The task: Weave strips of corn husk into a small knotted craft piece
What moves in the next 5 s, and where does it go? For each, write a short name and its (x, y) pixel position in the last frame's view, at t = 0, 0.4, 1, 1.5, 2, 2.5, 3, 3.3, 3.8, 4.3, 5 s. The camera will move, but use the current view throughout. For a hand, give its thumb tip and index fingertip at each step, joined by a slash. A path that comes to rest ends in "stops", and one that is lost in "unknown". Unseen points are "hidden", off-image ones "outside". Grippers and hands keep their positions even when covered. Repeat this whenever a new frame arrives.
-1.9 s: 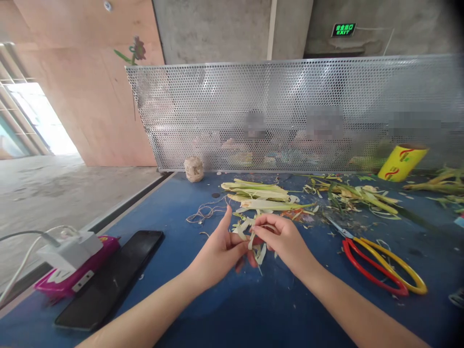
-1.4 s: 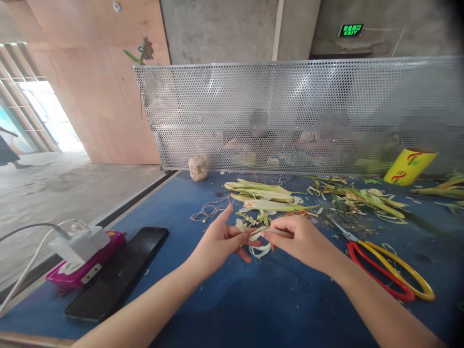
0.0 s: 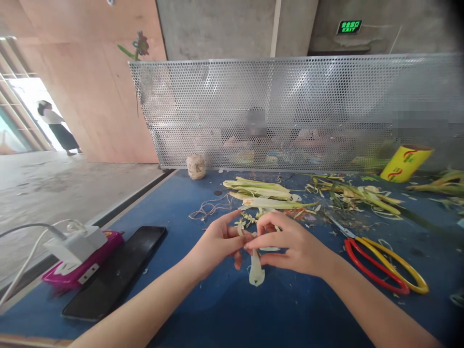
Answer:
knotted corn husk strips: (254, 253) (260, 252) (260, 261) (260, 272) (260, 268) (261, 266) (264, 273) (264, 272) (264, 273) (262, 263) (259, 259)
left hand: (256, 235)/(241, 210) (260, 244)/(242, 208) (260, 259)/(239, 211) (274, 260)/(246, 216) (269, 252)/(231, 206) (271, 256)/(234, 212) (272, 262)/(242, 218) (271, 259)/(242, 219) (274, 262)/(246, 220) (269, 252)/(248, 218) (262, 242)/(246, 216)
right hand: (260, 258)/(250, 251) (268, 245)/(266, 255) (244, 233)/(250, 244) (247, 212)/(252, 231) (243, 232)/(260, 253) (272, 202)/(271, 203) (272, 205)/(263, 206) (269, 211)/(266, 206) (263, 213)/(263, 215) (267, 219)/(261, 217) (263, 248)/(262, 253)

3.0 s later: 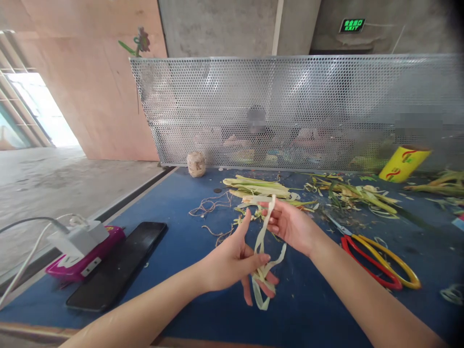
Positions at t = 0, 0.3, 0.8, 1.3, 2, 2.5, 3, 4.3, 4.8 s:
knotted corn husk strips: (262, 268) (261, 267) (262, 268) (259, 258) (257, 254) (259, 257) (261, 260) (257, 267) (254, 269)
left hand: (270, 256)/(241, 215) (268, 254)/(241, 215) (272, 256)/(245, 217) (266, 248)/(247, 215) (260, 238)/(244, 213) (261, 242)/(249, 217) (264, 248)/(247, 217) (258, 248)/(256, 223) (256, 254)/(258, 227)
right hand: (270, 202)/(262, 203) (268, 208)/(265, 203) (262, 210)/(262, 212) (265, 216)/(260, 214) (261, 243)/(260, 249) (265, 248)/(264, 253) (260, 248)/(262, 255) (252, 255)/(257, 260) (257, 266)/(256, 269)

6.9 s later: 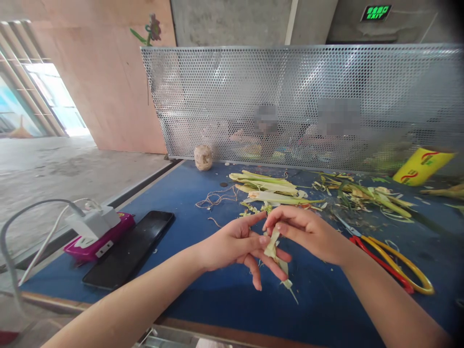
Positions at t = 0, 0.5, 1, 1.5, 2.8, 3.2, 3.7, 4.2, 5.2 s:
knotted corn husk strips: (272, 251) (273, 257) (276, 257) (276, 261) (254, 213) (254, 213) (250, 210) (241, 207) (262, 230)
left hand: (270, 238)/(284, 221) (269, 240)/(281, 232) (273, 272)/(285, 231) (273, 260)/(282, 235) (261, 217)/(241, 186) (260, 218)/(238, 185) (256, 211)/(233, 185) (239, 195)/(221, 180) (268, 229)/(256, 194)
right hand: (273, 227)/(268, 231) (274, 238)/(265, 227) (275, 235)/(266, 223) (272, 249)/(260, 234) (255, 225)/(256, 245) (257, 227)/(264, 256) (256, 232)/(254, 256) (263, 250)/(266, 275) (262, 219)/(264, 232)

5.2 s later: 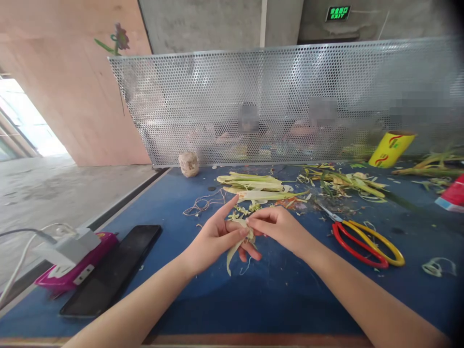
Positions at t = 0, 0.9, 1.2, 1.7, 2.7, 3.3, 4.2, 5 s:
knotted corn husk strips: (246, 232) (248, 234) (249, 242) (252, 246) (246, 236) (241, 232) (241, 229) (244, 241)
left hand: (250, 231)/(239, 196) (251, 233)/(238, 197) (253, 230)/(239, 199) (257, 235)/(235, 204) (250, 225)/(238, 202) (245, 218)/(226, 194) (244, 222)/(235, 201) (249, 227)/(240, 202)
right hand: (245, 221)/(249, 233) (257, 208)/(260, 196) (247, 218)/(255, 237) (242, 228)/(247, 233) (245, 217)/(243, 222) (246, 228)/(246, 233) (259, 216)/(261, 223) (252, 232)/(256, 237)

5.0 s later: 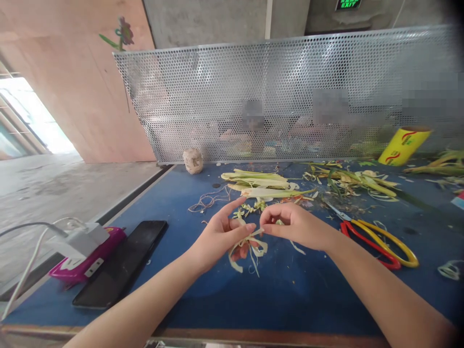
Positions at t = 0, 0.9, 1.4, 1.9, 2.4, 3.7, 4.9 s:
knotted corn husk strips: (251, 238) (261, 240) (261, 237) (259, 229) (259, 227) (256, 240) (253, 241)
left hand: (256, 224)/(246, 199) (260, 248)/(248, 193) (259, 241)/(238, 188) (256, 234)/(234, 180) (254, 231)/(232, 181) (252, 218)/(222, 181) (259, 232)/(239, 202)
right hand: (259, 230)/(263, 235) (265, 237)/(260, 230) (269, 239)/(255, 231) (255, 228)/(259, 233) (259, 222)/(263, 235) (255, 238)/(257, 244) (264, 228)/(267, 235)

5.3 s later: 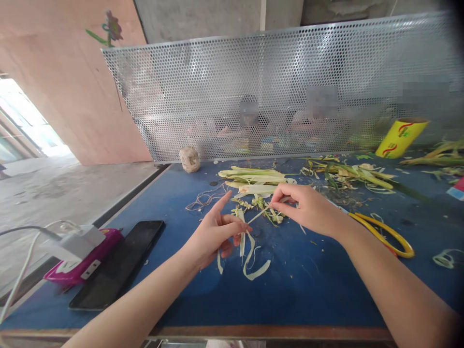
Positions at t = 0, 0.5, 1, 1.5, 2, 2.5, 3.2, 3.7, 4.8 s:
knotted corn husk strips: (245, 234) (244, 229) (240, 230) (234, 227) (233, 227) (235, 228) (236, 227) (240, 220) (245, 221)
left hand: (250, 224)/(230, 193) (247, 217)/(234, 195) (250, 219)/(235, 195) (243, 211)/(244, 212) (241, 211)/(245, 212) (242, 210)/(235, 200) (238, 206)/(227, 192) (239, 205)/(226, 186) (252, 218)/(228, 188)
right hand: (271, 207)/(274, 210) (269, 208)/(271, 211) (260, 213)/(261, 209) (245, 221)/(248, 223) (245, 219)/(247, 221) (247, 220)/(251, 232) (248, 227)/(256, 243) (251, 224)/(249, 232) (252, 225)/(257, 236)

